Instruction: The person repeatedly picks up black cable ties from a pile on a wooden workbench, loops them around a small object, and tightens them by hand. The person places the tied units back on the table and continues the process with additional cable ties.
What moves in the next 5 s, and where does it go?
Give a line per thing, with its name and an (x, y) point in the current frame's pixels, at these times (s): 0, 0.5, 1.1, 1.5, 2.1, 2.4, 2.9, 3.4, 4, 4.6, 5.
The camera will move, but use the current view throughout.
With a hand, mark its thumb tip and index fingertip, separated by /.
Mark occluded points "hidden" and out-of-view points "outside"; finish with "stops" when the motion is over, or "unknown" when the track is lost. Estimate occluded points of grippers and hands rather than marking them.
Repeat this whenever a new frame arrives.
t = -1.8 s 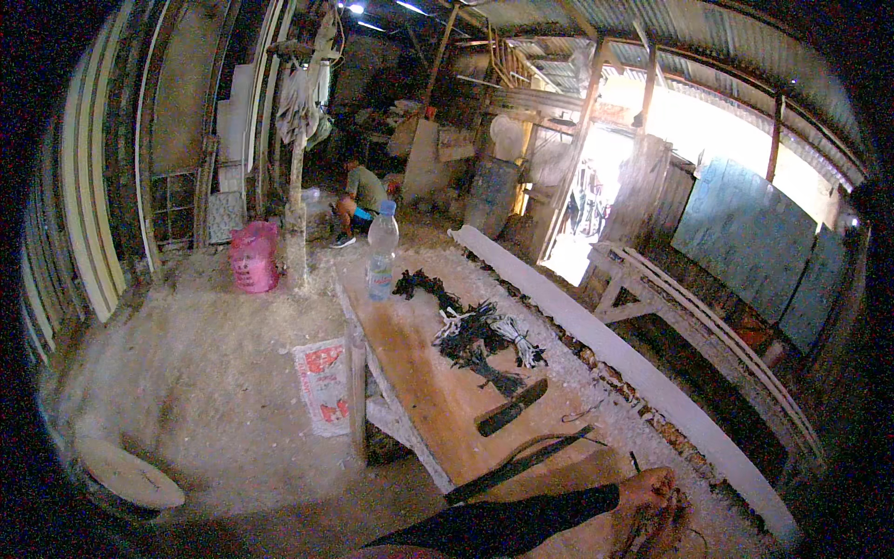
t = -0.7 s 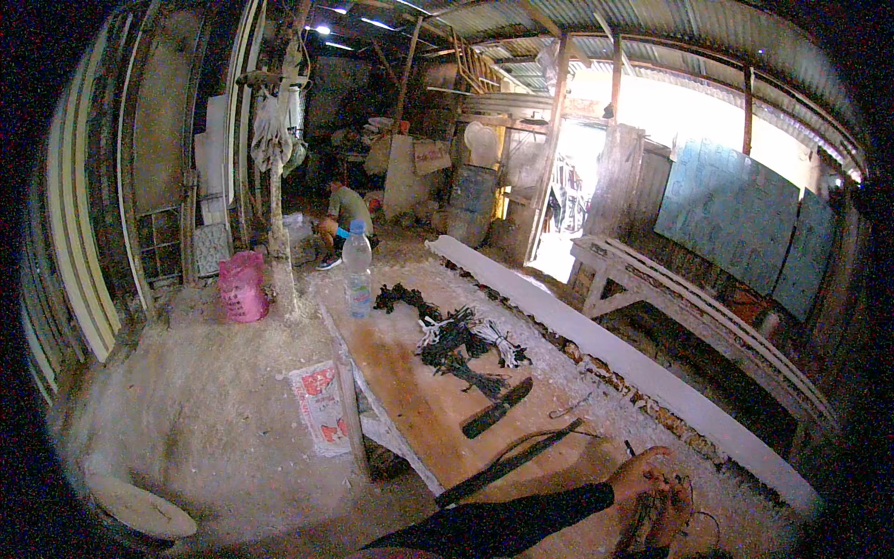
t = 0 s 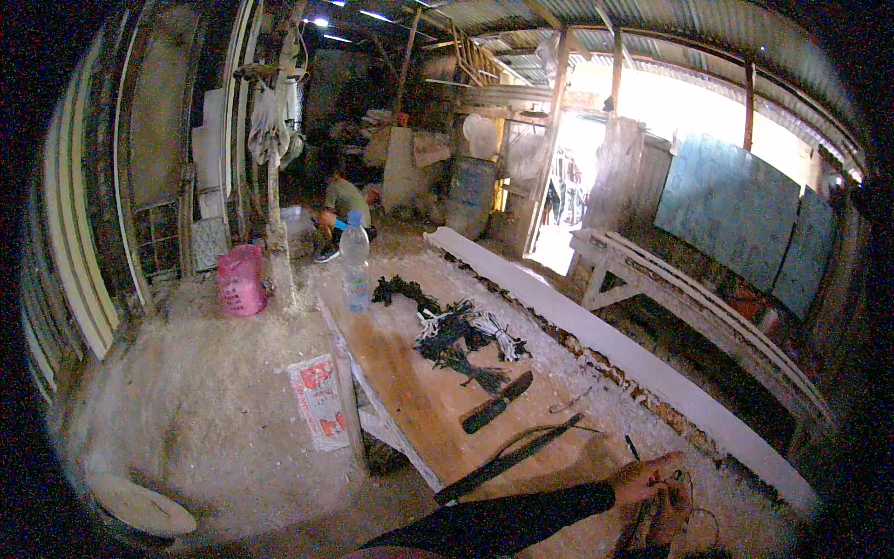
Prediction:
thin black rubber tie strand: (668, 481) (667, 482) (650, 480) (657, 476) (646, 475) (644, 480) (640, 478) (639, 473) (647, 485) (645, 469) (626, 464)
left hand: (661, 485)/(679, 450) (655, 485)/(668, 461) (642, 479)/(642, 475) (649, 478)/(650, 473) (634, 479)/(632, 476) (636, 482)/(634, 479) (628, 473)/(626, 470) (632, 468)/(631, 463) (631, 493)/(645, 479) (625, 454)/(623, 455) (613, 445)/(612, 441)
right hand: (670, 485)/(672, 475) (670, 488)/(665, 482) (658, 485)/(657, 482) (658, 484)/(658, 481) (644, 484)/(649, 479) (647, 485)/(649, 482) (641, 483)/(651, 482) (633, 488)/(647, 477) (656, 482)/(659, 488) (667, 481)/(668, 481) (649, 492)/(647, 479)

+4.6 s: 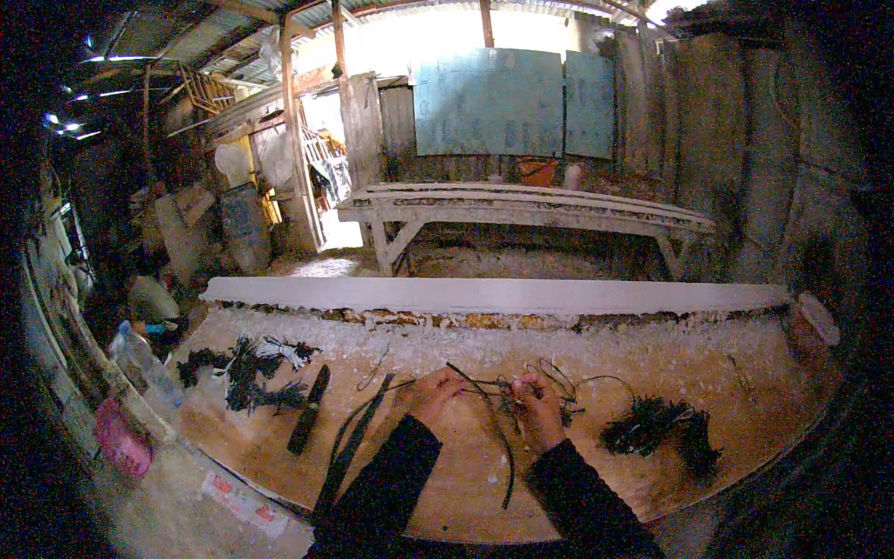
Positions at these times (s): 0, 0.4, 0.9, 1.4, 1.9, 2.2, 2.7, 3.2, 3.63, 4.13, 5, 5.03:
thin black rubber tie strand: (490, 384) (466, 392) (491, 385) (511, 402) (459, 403) (478, 410) (512, 401) (458, 413) (484, 395) (510, 395) (501, 396) (502, 397)
left hand: (463, 382)/(463, 384) (450, 379)/(448, 376) (476, 390)/(472, 391) (499, 424)/(494, 423) (453, 383)/(450, 382) (464, 391)/(464, 386) (503, 427)/(497, 421) (461, 385)/(458, 384) (480, 403)/(483, 398) (500, 412)/(497, 410) (488, 407)/(487, 402) (492, 409)/(492, 404)
right hand: (517, 385)/(520, 383) (496, 410)/(488, 398) (504, 396)/(511, 383) (523, 389)/(526, 378) (474, 429)/(473, 427) (487, 426)/(487, 421) (529, 383)/(532, 372) (467, 447)/(464, 440) (499, 405)/(505, 405) (531, 379)/(535, 374) (512, 402)/(520, 401) (516, 398)/(523, 398)

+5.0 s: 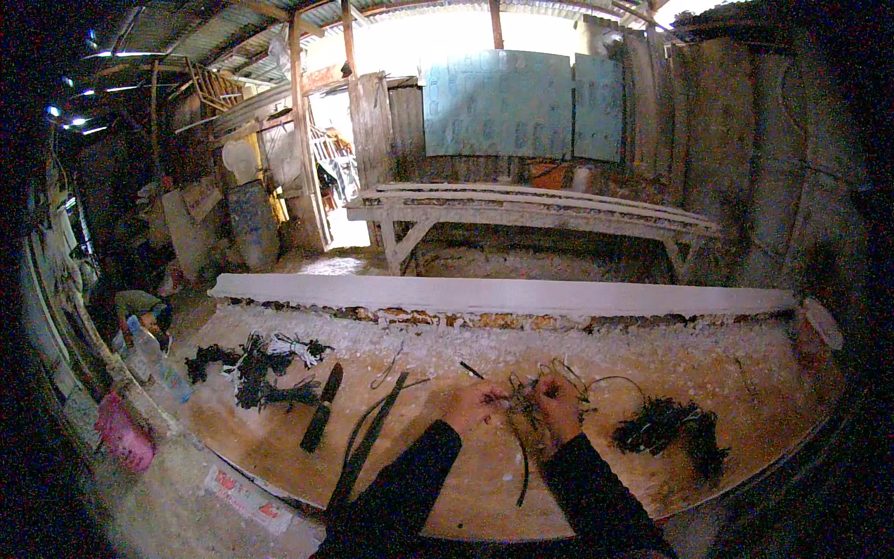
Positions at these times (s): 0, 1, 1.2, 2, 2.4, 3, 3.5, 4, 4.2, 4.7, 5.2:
thin black rubber tie strand: (515, 393) (494, 384) (469, 403) (520, 392) (534, 394) (475, 402) (505, 396) (539, 398) (528, 389) (472, 401) (499, 386)
left hand: (505, 405)/(504, 400) (480, 373)/(471, 375) (470, 373)/(464, 376) (510, 403)/(511, 403) (525, 409)/(522, 408) (476, 378)/(470, 381) (499, 389)/(497, 387) (532, 424)/(534, 420) (514, 406)/(513, 403) (471, 374)/(466, 372) (489, 384)/(485, 381)
right hand: (529, 393)/(537, 394) (519, 398)/(523, 391) (481, 435)/(478, 427) (538, 387)/(540, 388) (541, 377)/(546, 373) (481, 435)/(477, 427) (515, 395)/(520, 396) (546, 378)/(548, 367) (545, 377)/(550, 367) (480, 431)/(474, 423) (514, 397)/(519, 397)

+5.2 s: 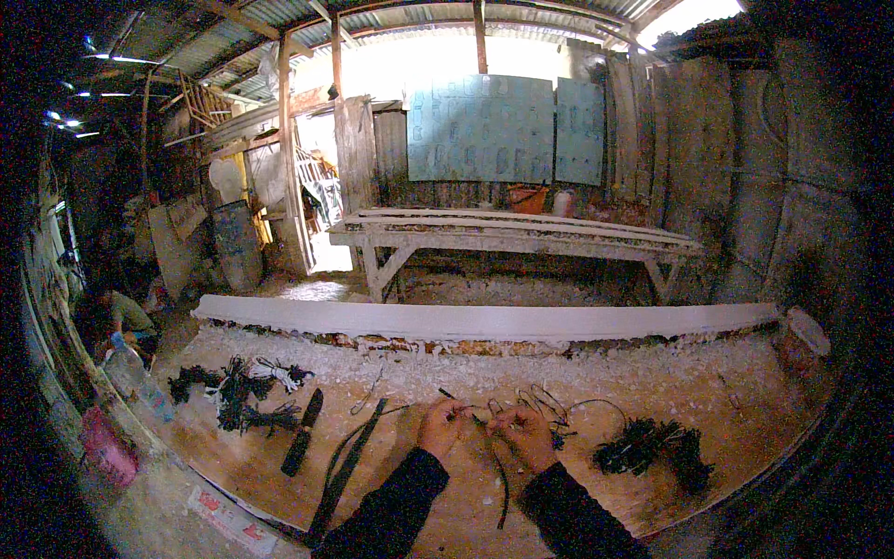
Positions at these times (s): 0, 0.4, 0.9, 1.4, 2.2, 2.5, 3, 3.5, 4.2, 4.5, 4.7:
thin black rubber tie strand: (478, 415) (523, 427) (511, 416) (457, 421) (513, 421) hidden hidden hidden hidden hidden hidden
black rubber tie strip: (494, 450) (494, 450) (494, 450) (494, 450) (494, 450) (494, 450) (486, 426) (479, 407) (505, 379) (502, 384) (505, 373)
left hand: (469, 413)/(465, 411) (518, 449)/(520, 449) (490, 426)/(491, 422) (438, 396)/(436, 399) (463, 420)/(465, 413) (468, 428)/(470, 419) (470, 430)/(477, 422) (445, 406)/(454, 392) (436, 394)/(442, 388) (442, 404)/(440, 397) (434, 403)/(432, 400)
right hand: (493, 426)/(498, 426) (529, 408)/(538, 406) (528, 403)/(535, 399) (473, 445)/(479, 443) (512, 436)/(515, 430) (497, 450)/(498, 441) (488, 440)/(493, 427) (504, 413)/(501, 422) (580, 377)/(569, 367) (574, 379)/(570, 364) (552, 392)/(551, 377)

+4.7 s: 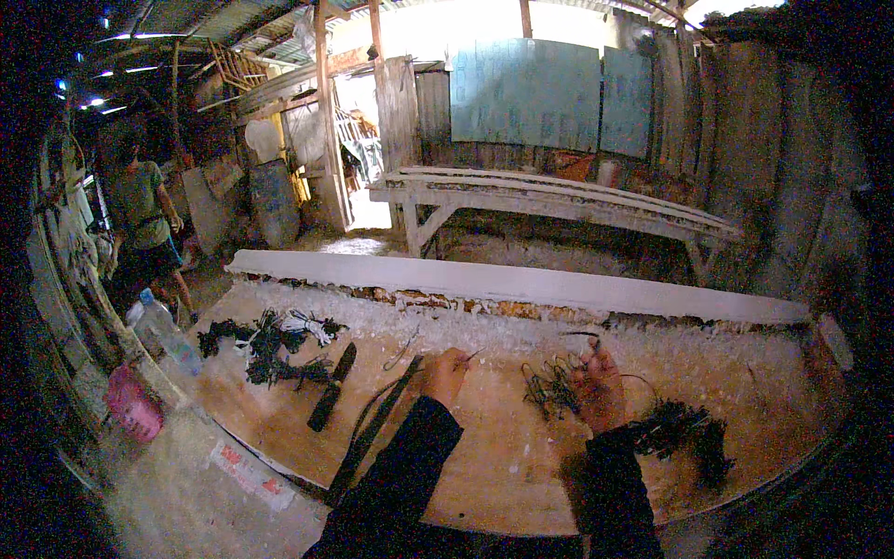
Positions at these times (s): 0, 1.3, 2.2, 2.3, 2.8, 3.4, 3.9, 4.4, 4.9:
black rubber tie strip: (545, 337) (534, 341) (515, 335) (519, 336) (518, 341) (495, 334) (506, 336) (518, 340) (554, 343)
left hand: (469, 363)/(466, 360) (518, 385)/(520, 382) (512, 374)/(515, 375) (514, 375)/(516, 376) (519, 381)/(519, 382) (520, 373)/(520, 375) (524, 372)/(522, 371) (526, 381)/(521, 379) (531, 386)/(529, 377)
right hand: (589, 361)/(589, 346) (524, 398)/(531, 395) (523, 402)/(518, 390) (520, 403)/(518, 392) (527, 395)/(532, 390) (534, 390)/(532, 383) (531, 386)/(533, 383) (542, 381)/(536, 386) (544, 382)/(541, 384)

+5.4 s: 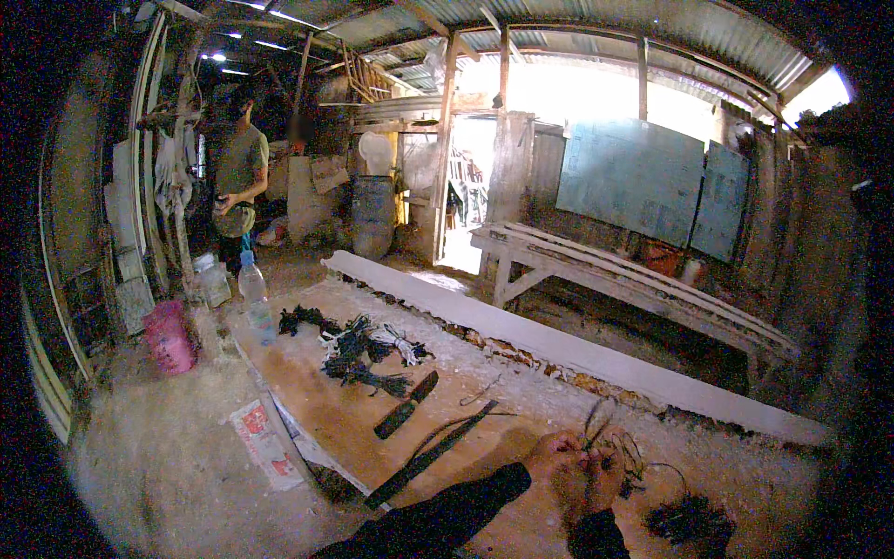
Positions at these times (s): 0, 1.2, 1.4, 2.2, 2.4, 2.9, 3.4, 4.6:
black rubber tie strip: (596, 421) (584, 462) (581, 465) (581, 446) (581, 454) stops
left hand: (580, 456)/(577, 453) (581, 456)/(580, 448) (582, 458)/(582, 452) (579, 451)/(577, 421) (577, 459)/(587, 432) (574, 453)/(581, 432) (582, 458)/(579, 451) (574, 451)/(577, 445)

